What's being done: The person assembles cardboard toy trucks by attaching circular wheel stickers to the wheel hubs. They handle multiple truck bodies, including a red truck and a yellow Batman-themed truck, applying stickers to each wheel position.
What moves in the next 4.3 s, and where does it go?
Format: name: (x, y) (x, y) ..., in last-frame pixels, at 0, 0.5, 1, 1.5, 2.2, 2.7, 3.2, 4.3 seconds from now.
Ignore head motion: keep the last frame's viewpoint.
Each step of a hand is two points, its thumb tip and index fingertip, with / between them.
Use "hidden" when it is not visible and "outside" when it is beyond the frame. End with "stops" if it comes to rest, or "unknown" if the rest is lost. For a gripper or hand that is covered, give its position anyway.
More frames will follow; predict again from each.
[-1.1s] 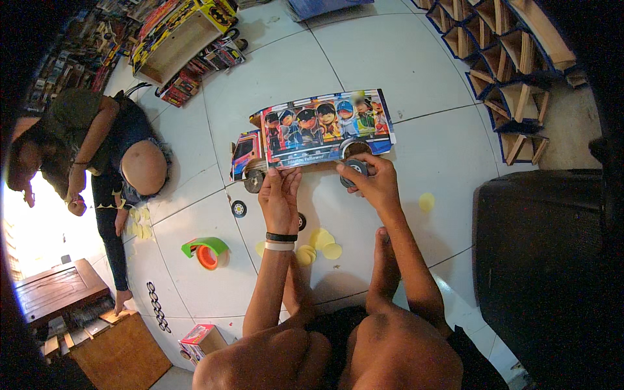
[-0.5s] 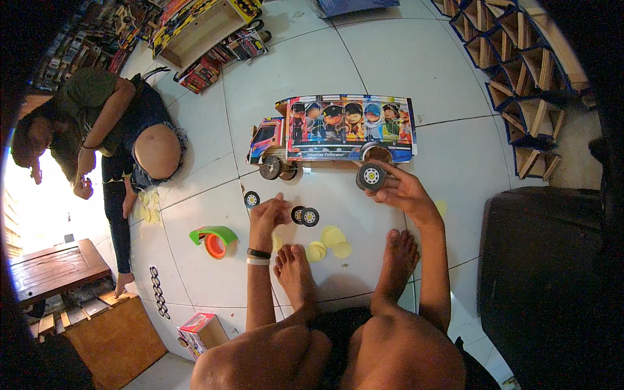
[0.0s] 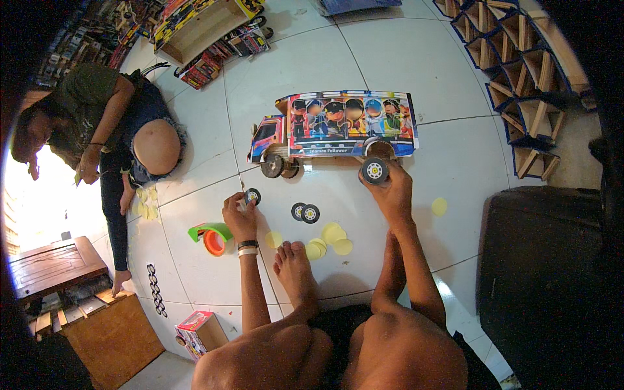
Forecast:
round black wheel sticker: (253, 196) (237, 200) (344, 226) (344, 228) (345, 224) (354, 227) (357, 228) (357, 231)
left hand: (252, 202)/(241, 195) (226, 205)/(226, 204) (330, 228)/(328, 223) (332, 233)/(330, 223) (338, 221)/(337, 214) (335, 221)/(340, 216) (340, 221)/(342, 215) (341, 224)/(340, 217)
right hand: (362, 175)/(373, 163) (382, 176)/(393, 157) (344, 228)/(346, 218) (341, 230)/(341, 222) (351, 226)/(352, 219) stops

